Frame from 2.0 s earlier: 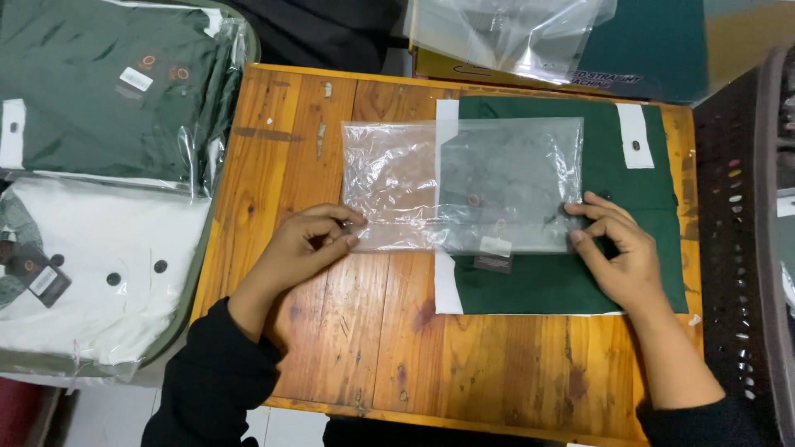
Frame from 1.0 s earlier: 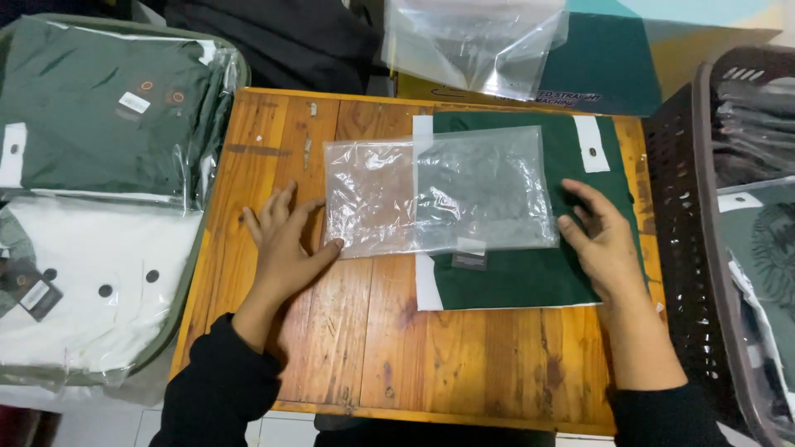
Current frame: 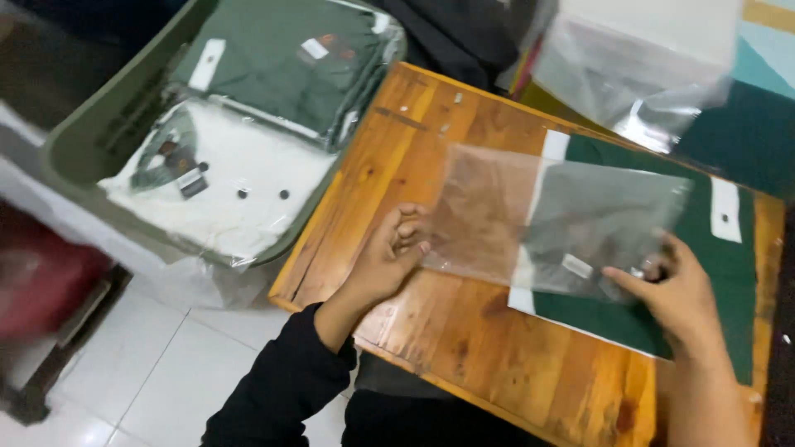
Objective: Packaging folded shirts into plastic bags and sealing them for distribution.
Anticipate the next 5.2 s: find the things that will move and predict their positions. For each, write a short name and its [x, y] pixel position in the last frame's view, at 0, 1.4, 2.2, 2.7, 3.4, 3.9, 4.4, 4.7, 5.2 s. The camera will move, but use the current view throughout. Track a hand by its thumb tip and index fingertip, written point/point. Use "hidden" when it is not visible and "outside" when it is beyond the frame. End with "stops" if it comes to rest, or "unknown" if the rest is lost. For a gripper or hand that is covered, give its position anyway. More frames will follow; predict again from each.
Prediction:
small crinkled clear plastic bag: [555, 223] [84, 222] [145, 222] hidden hidden hidden hidden hidden hidden
folded green shirt with white cuff: [640, 255] [640, 255] [640, 255] [640, 255] [639, 251] [610, 297] [605, 301] [612, 301] [612, 296]
white plastic carrier bag: [161, 263] [112, 277] [132, 243] [70, 212] [189, 255] stops
left hand: [427, 244]/[424, 216] [109, 289]/[89, 285] [186, 269]/[190, 267] [169, 249]/[150, 231] [577, 278]/[581, 224] [544, 296]/[545, 236] [559, 207]/[538, 195] [590, 178]/[553, 185] [577, 172]/[559, 177]
right hand: [608, 270]/[655, 231] [94, 249]/[95, 246] [184, 366]/[162, 327] [466, 311]/[452, 284] [709, 279]/[738, 249] [678, 356]/[694, 320] [702, 280]/[718, 254] [523, 330]/[537, 303] [500, 336]/[504, 328]

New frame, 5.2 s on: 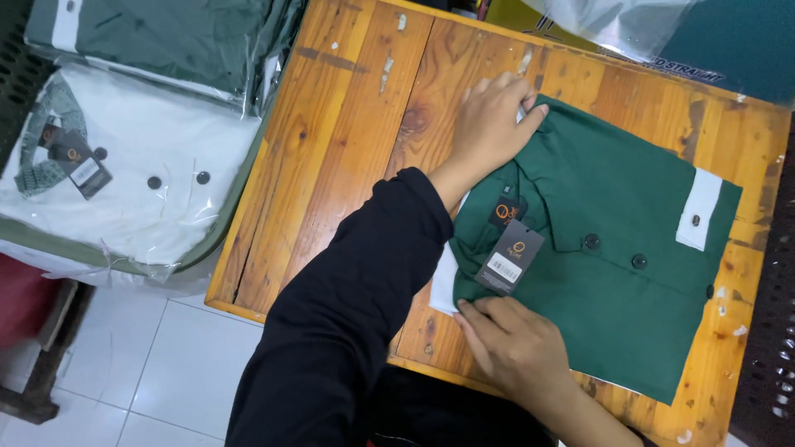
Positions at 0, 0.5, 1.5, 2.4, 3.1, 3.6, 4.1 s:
folded green shirt with white cuff: [586, 248] [577, 246] [563, 252] stops
left hand: [543, 107]/[522, 115] [529, 105]/[519, 88] [558, 143]/[548, 94] outside outside outside outside
right hand: [459, 317]/[463, 307] [424, 315]/[433, 296] [662, 181]/[700, 163] [671, 39]/[675, 52] [735, 19]/[738, 30] [739, 4]/[744, 18] outside/[734, 4]

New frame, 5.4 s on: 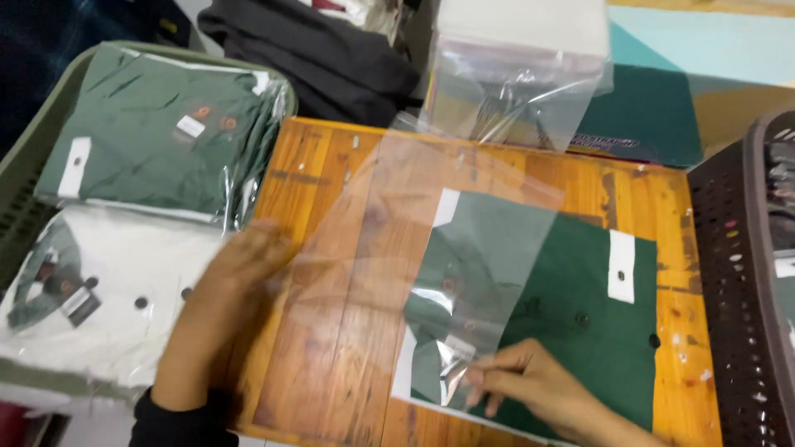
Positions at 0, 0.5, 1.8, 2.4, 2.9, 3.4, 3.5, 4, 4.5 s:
large clear plastic packaging bag: [416, 267] [391, 333] [403, 329] [373, 320] [368, 270] [421, 327] [400, 316] [367, 287] [357, 254]
left hand: [268, 277]/[295, 242] [385, 369]/[376, 302] [313, 331]/[269, 290] [287, 330]/[244, 286] [317, 282]/[264, 202] [288, 275]/[285, 268] [296, 292]/[281, 270] [298, 326]/[305, 310] [455, 309]/[436, 247]
right hand: [470, 373]/[454, 373] outside [513, 293]/[508, 266] [436, 194]/[434, 191] [490, 210]/[485, 195] [570, 439]/[543, 431] [536, 410]/[508, 409] [474, 388]/[450, 392] [515, 257]/[521, 241]

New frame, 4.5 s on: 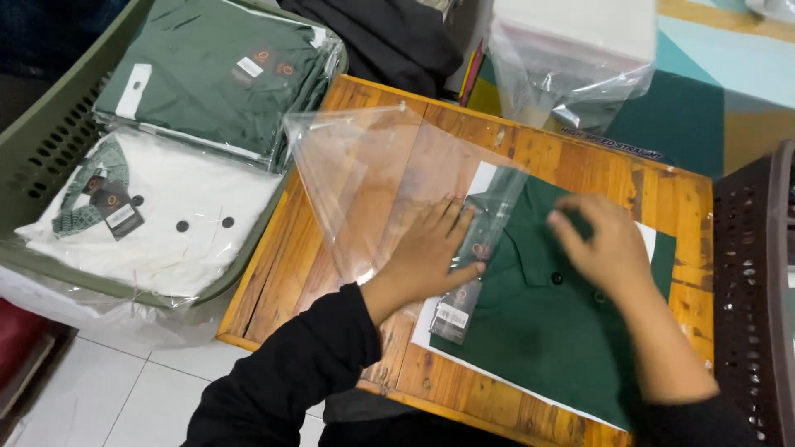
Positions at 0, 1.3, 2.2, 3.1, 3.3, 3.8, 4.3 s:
folded green shirt with white cuff: [553, 296] [566, 362] [558, 331] [561, 328] [560, 328] [568, 329] [559, 331]
large clear plastic packaging bag: [397, 205] [435, 191] [478, 234] [456, 222] [447, 212] [428, 202] [410, 208]
left hand: [484, 267]/[472, 209] [477, 273]/[497, 237] [462, 237]/[488, 226] [398, 196]/[456, 204] [355, 183]/[422, 176] [446, 307]/[453, 266] [429, 346]/[430, 331]
right hand: [546, 226]/[554, 213] [523, 260]/[535, 247] [478, 372]/[489, 349] [463, 377]/[454, 356] [445, 383]/[450, 356] [453, 383]/[447, 357] [475, 362]/[467, 343]

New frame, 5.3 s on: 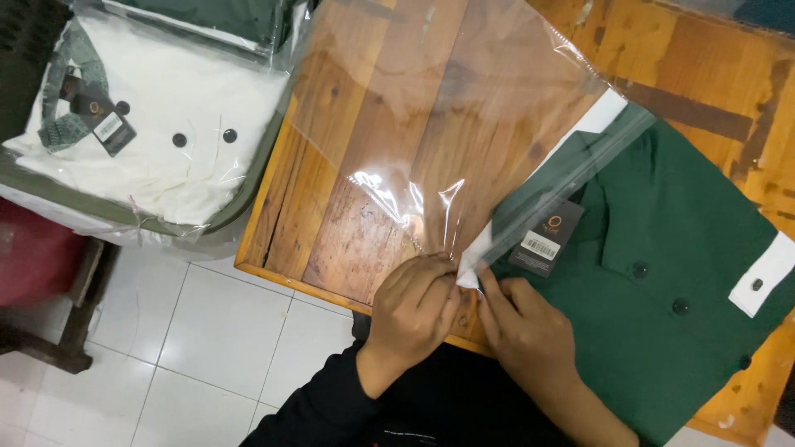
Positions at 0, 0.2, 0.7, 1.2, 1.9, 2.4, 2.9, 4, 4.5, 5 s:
folded green shirt with white cuff: [634, 276] [630, 272] [619, 265] [615, 258] [599, 258] [591, 262] [611, 261] [600, 245] [601, 262] [574, 249]
large clear plastic packaging bag: [460, 112] [460, 114] [461, 114] [464, 112] [453, 97] [449, 84] [458, 81] [485, 97] [495, 119] [582, 71]
left hand: [453, 280]/[454, 282] [454, 282]/[450, 288] [444, 282]/[447, 288] [446, 272]/[445, 276] [464, 277]/[447, 219] [601, 218]/[604, 171] [611, 142]/[623, 134] [564, 206]/[562, 156] [434, 237]/[363, 188] [470, 174]/[444, 105]
right hand: [484, 288]/[480, 266] [477, 286]/[473, 263] [462, 272]/[454, 251] [486, 306]/[471, 267] [460, 310]/[455, 277] [657, 111]/[660, 97] [627, 135]/[627, 124] [621, 110]/[619, 93] [638, 143]/[627, 111] [676, 166]/[678, 139]

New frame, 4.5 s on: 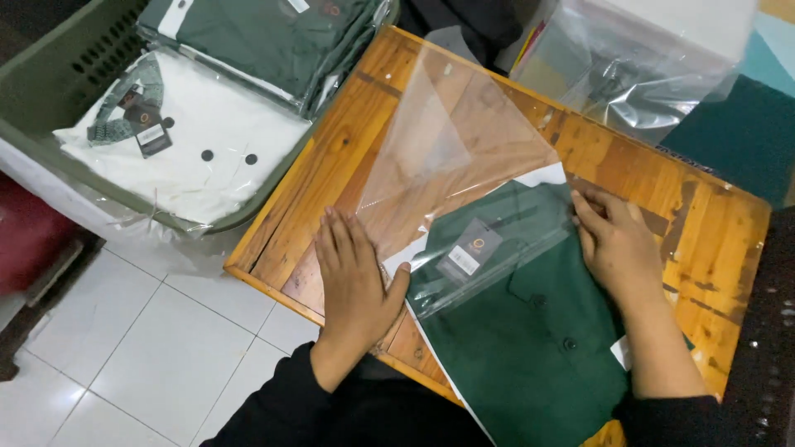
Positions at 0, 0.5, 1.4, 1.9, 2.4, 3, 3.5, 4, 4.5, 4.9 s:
folded green shirt with white cuff: [540, 310] [523, 302] [503, 328] [508, 326] [505, 295] [513, 290] [523, 289] [523, 287] [530, 280] [530, 280]
large clear plastic packaging bag: [466, 180] [536, 157] [544, 192] [525, 249] [529, 210] [545, 211] [550, 214] [554, 211] [592, 193] [572, 197]
left hand: [403, 265]/[351, 213] [442, 223]/[429, 165] [407, 244]/[396, 260] [393, 308]/[384, 314] [428, 227]/[423, 223] [418, 259]/[418, 241] [418, 269]/[417, 244] [538, 344]/[572, 317] [518, 292]/[523, 262] [408, 264]/[406, 256]
right hand: [579, 221]/[571, 195] [609, 245]/[611, 224] [610, 298]/[611, 286] [611, 374]/[602, 362] [614, 311]/[608, 309] [619, 341]/[608, 339] [622, 355]/[621, 352] [511, 398]/[528, 355] [624, 392]/[617, 395] [612, 371]/[605, 368]

